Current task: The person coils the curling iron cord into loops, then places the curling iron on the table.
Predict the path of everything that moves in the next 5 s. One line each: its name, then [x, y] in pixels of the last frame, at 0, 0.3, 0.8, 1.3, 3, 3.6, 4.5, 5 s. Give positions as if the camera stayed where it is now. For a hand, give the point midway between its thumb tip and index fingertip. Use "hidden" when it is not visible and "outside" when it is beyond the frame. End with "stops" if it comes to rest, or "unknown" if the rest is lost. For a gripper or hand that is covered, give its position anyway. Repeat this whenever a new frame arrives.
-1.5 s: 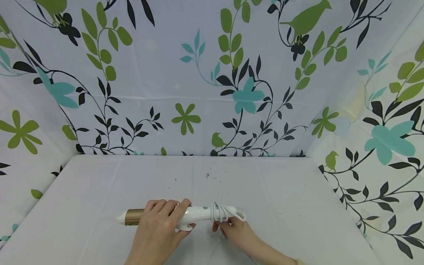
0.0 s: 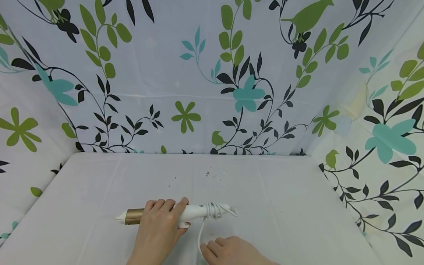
right hand: [199, 259] [201, 258] [208, 221] [218, 194] unknown

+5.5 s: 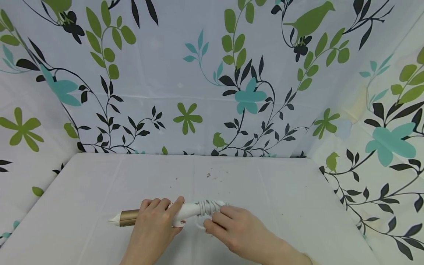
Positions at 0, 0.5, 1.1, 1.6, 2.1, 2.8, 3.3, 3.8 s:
white and gold curling iron with cord: [174, 213] [180, 215] [184, 219] [186, 221] [188, 222] [188, 220] [185, 218] [184, 218]
left hand: [179, 214] [184, 216] [190, 222] [192, 223] [192, 224] [194, 223] [192, 220] [191, 218]
right hand: [203, 228] [211, 210] [214, 203] [214, 203] [212, 206] [207, 211] [204, 222] [202, 225]

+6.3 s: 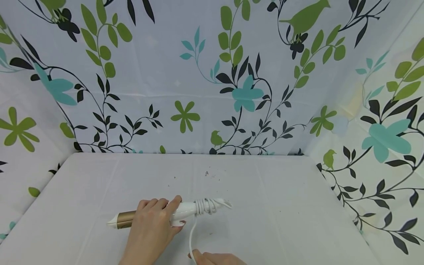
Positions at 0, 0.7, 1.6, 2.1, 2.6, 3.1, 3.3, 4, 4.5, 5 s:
white and gold curling iron with cord: [171, 213] [171, 212] [177, 216] [182, 220] [182, 220] [183, 221] [184, 221] [183, 219] [181, 217] [178, 215]
left hand: [178, 213] [178, 213] [181, 217] [187, 222] [187, 223] [189, 223] [190, 222] [190, 221] [188, 218] [185, 216]
right hand: outside outside [203, 212] [206, 201] [211, 192] [211, 198] [210, 200] [206, 211] [201, 224] [191, 229]

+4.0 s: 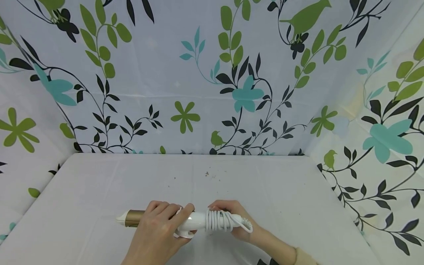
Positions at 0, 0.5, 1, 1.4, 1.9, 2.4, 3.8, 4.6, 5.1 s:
white and gold curling iron with cord: [183, 220] [181, 218] [178, 216] [177, 216] [178, 216] [179, 217] [174, 214] [175, 216] [178, 218]
left hand: [190, 222] [188, 219] [185, 217] [185, 217] [184, 217] [185, 217] [180, 215] [181, 217] [183, 219]
right hand: [206, 212] [201, 225] [191, 230] [189, 237] [190, 249] [190, 255] outside [197, 246] [201, 224]

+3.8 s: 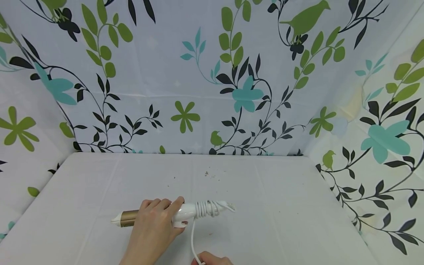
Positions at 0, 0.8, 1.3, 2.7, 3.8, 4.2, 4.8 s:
white and gold curling iron with cord: [174, 213] [175, 215] [178, 217] [186, 221] [190, 221] [191, 220] [186, 212]
left hand: [180, 214] [181, 216] [183, 218] [195, 228] [195, 224] [194, 222] [190, 218]
right hand: outside [197, 245] [201, 223] [208, 206] unknown

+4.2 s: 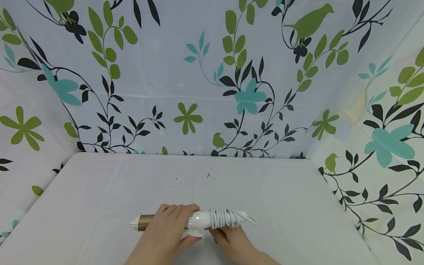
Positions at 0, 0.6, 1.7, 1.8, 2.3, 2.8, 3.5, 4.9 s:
white and gold curling iron with cord: [193, 221] [188, 214] [187, 209] [186, 209] [188, 210] [191, 214] [198, 222] [195, 217]
left hand: [196, 223] [192, 219] [189, 213] [189, 214] [190, 216] [193, 219] [200, 226] [204, 220]
right hand: [206, 229] [201, 240] [203, 254] [203, 253] [202, 249] [210, 221] [216, 197] [224, 201]

